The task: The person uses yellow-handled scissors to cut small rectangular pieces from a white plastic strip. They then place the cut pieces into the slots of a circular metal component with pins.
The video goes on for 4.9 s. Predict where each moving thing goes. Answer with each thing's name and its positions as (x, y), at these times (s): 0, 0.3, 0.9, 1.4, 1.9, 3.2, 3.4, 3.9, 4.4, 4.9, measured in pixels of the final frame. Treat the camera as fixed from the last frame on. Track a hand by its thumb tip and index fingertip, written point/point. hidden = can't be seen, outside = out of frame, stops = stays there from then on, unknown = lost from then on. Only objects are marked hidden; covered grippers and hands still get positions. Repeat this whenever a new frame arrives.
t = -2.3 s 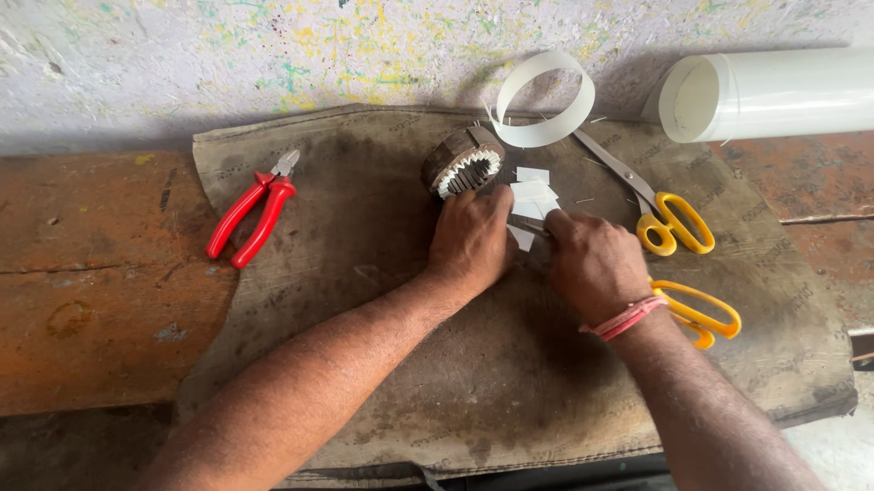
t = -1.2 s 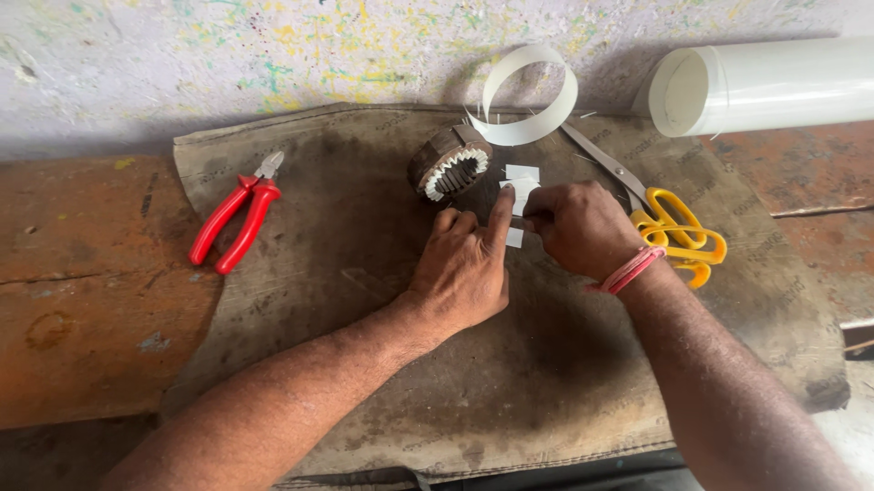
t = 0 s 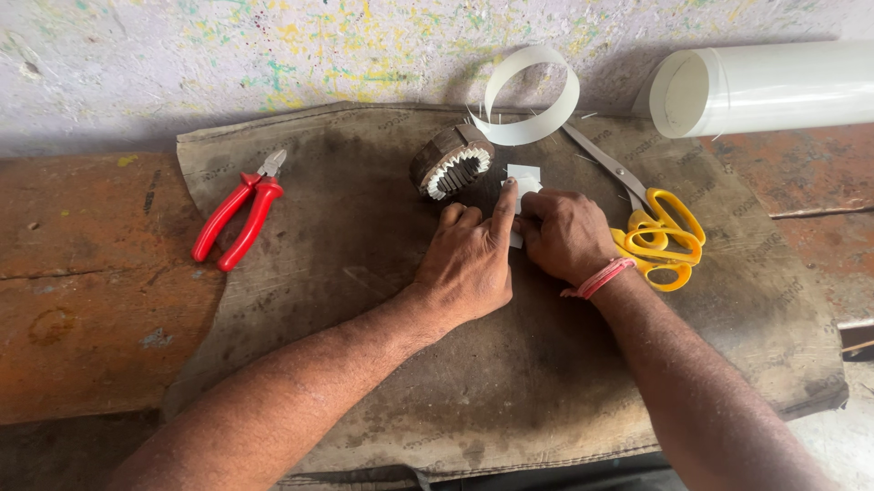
yellow-handled scissors: (623, 256) (627, 253) (604, 243) (607, 255) (624, 267) (628, 261) (629, 261) (629, 261) (624, 260) (622, 259)
small white plastic rectangle: (516, 237) (511, 231) (497, 225) (497, 230) (506, 229) (427, 87) (419, 118) (457, 176) (458, 183) (458, 184)
left hand: (494, 258)/(505, 181) (496, 262)/(486, 177) (480, 239)/(479, 164) (479, 250)/(490, 176) (480, 252)/(488, 178) (437, 106)/(418, 117) (418, 123)/(416, 104) (436, 143)/(453, 142) (450, 164)/(456, 157) (453, 169)/(458, 160)
right hand: (519, 224)/(525, 218) (527, 222)/(533, 214) (531, 245)/(506, 225) (527, 253)/(500, 232) (536, 264)/(509, 245) (536, 252)/(540, 249) stops

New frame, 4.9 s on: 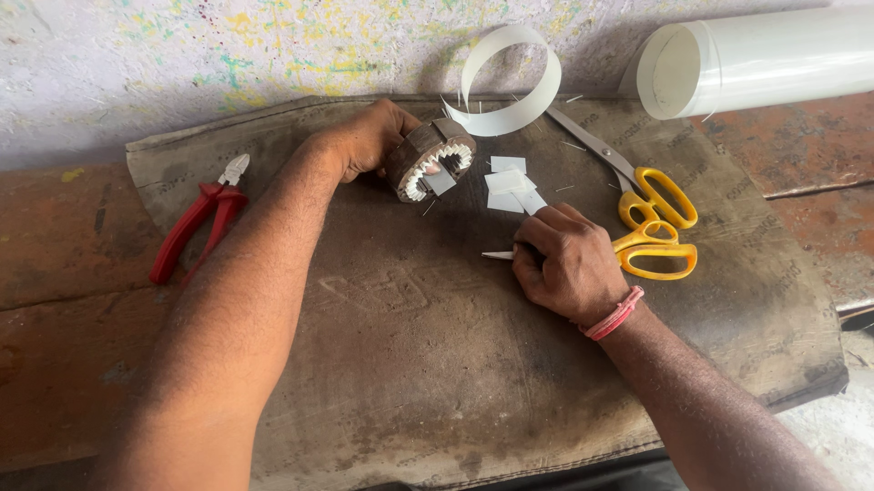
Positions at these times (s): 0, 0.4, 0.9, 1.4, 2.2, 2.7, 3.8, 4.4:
yellow-handled scissors: (615, 254) (642, 266) stops
yellow-handled scissors: (628, 172) (628, 172) (621, 175) (637, 167) (541, 194) (520, 210) stops
small white plastic rectangle: (438, 180) (440, 179) (436, 182) (440, 177) (432, 70) stops
left hand: (432, 165)/(437, 155) (425, 164)/(436, 156) (417, 162)/(434, 152) (419, 156)/(430, 150) (441, 70)/(440, 51) (444, 67)/(435, 57) stops
right hand: (521, 248)/(526, 245) (552, 223)/(552, 222) (632, 218)/(646, 182) (646, 195)/(659, 159) (575, 270)/(537, 203) (541, 286)/(525, 212) (539, 283)/(521, 215) (539, 283)/(521, 219)

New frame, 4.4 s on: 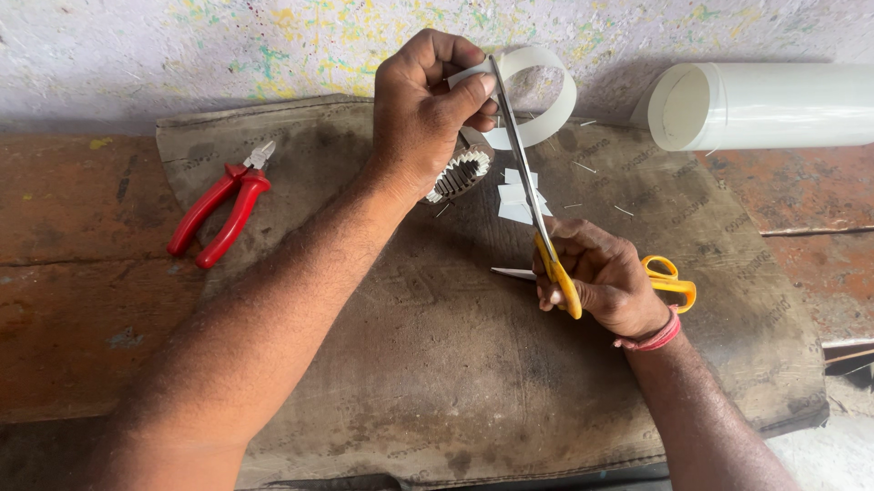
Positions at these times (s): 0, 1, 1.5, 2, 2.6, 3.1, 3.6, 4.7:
yellow-handled scissors: (650, 281) (650, 281) (606, 239) (612, 241) (612, 241) (612, 241) (612, 241) (635, 225)
yellow-handled scissors: (538, 218) (639, 201) (658, 208) stops
small white plastic rectangle: (472, 76) (537, 185) (510, 264) (505, 264) (505, 263) (506, 264) (504, 265) (507, 256)
left hand: (487, 74)/(479, 67) (544, 166)/(510, 174) (500, 249)/(506, 246) (497, 244)/(503, 216) (497, 247)/(498, 221) (492, 248)/(502, 224) (493, 248)/(506, 229) (510, 272)/(497, 239)
right hand: (551, 291)/(539, 228) (641, 241)/(621, 226) (572, 249)/(582, 230) (512, 260)/(504, 236) (510, 255)/(507, 243) (513, 255)/(500, 239) (518, 260)/(508, 253) (596, 214)/(589, 186)

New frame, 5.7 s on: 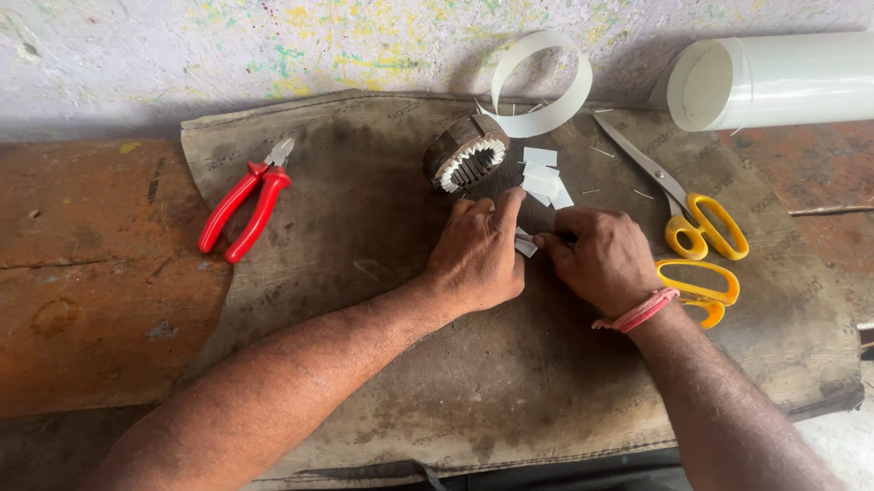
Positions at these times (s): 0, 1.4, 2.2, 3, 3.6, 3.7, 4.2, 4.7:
yellow-handled scissors: (653, 276) (642, 289) (644, 270) (636, 284) (651, 288) (651, 285) (653, 290) (627, 282)
small white plastic rectangle: (524, 243) (524, 244) (526, 234) (526, 233) (524, 230) (524, 230) (523, 229) (516, 191)
left hand: (508, 256)/(514, 189) (504, 251)/(513, 194) (515, 282)/(496, 191) (496, 253)/(534, 174) (501, 229)/(535, 174) (504, 233)/(522, 187) (501, 236)/(508, 210) (499, 210)/(497, 201)
right hand: (538, 239)/(553, 236) (538, 236)/(558, 241) (553, 249)/(545, 231) (557, 268)/(528, 237) (564, 274)/(535, 246) (561, 273)/(536, 250) (546, 238)/(545, 220) (529, 202)/(525, 181)

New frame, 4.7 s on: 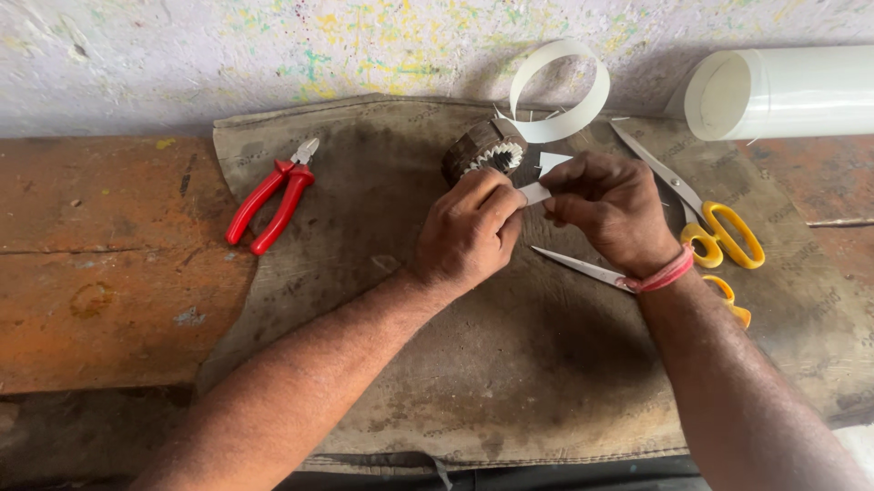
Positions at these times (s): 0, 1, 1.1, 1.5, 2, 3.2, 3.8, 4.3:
small white plastic rectangle: (534, 194) (518, 213) (518, 217) (515, 221) (505, 218) (509, 221) (499, 221) (514, 210)
left hand: (517, 212)/(515, 203) (501, 210)/(503, 210) (501, 212)/(502, 215) (494, 214)/(498, 213) (490, 219)/(492, 218) (487, 221)/(488, 221) (489, 219)/(486, 220) (481, 124)/(465, 111)
right hand: (547, 205)/(544, 185) (525, 229)/(525, 205) (515, 243)/(516, 205) (510, 239)/(507, 202) (509, 235)/(505, 211) (506, 243)/(505, 201) (508, 241)/(499, 214) (511, 226)/(517, 207)

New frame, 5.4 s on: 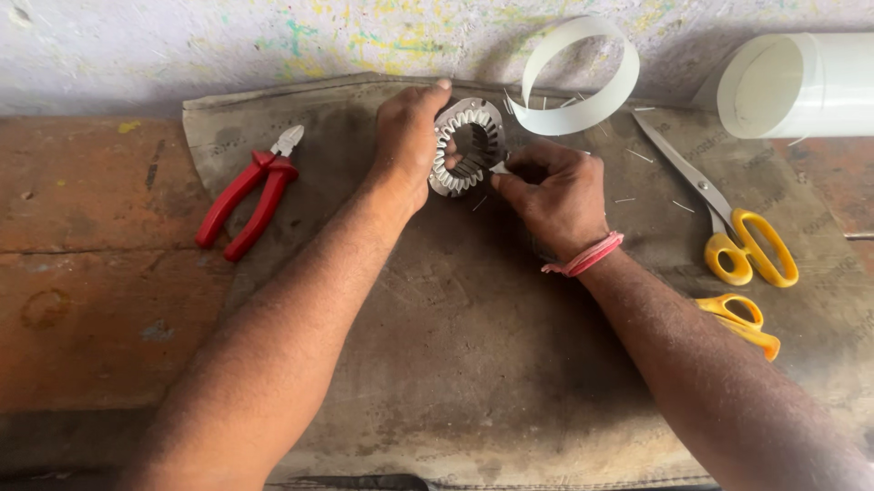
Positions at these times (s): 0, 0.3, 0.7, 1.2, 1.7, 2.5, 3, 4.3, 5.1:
circular slotted metal stator: (466, 146) (470, 151) (472, 149) (480, 147) (488, 146) (491, 148) (492, 150) (498, 155) (497, 157)
small white plastic rectangle: (498, 168) (491, 169) (489, 174) hidden hidden (498, 186) (496, 186) hidden hidden
left hand: (445, 83)/(447, 106) (461, 89)/(462, 112) (464, 87)/(466, 115) (479, 96)/(476, 116) (487, 101)/(479, 115) (491, 105)/(482, 118) (492, 106)/(484, 118) stops
right hand: (497, 179)/(505, 168) (492, 178)/(499, 172) (489, 179)/(496, 179) (488, 183)/(492, 180) (490, 191)/(490, 182) (492, 200)/(504, 176) (505, 196)/(510, 187) (499, 185)/(517, 111) (497, 186)/(513, 115)

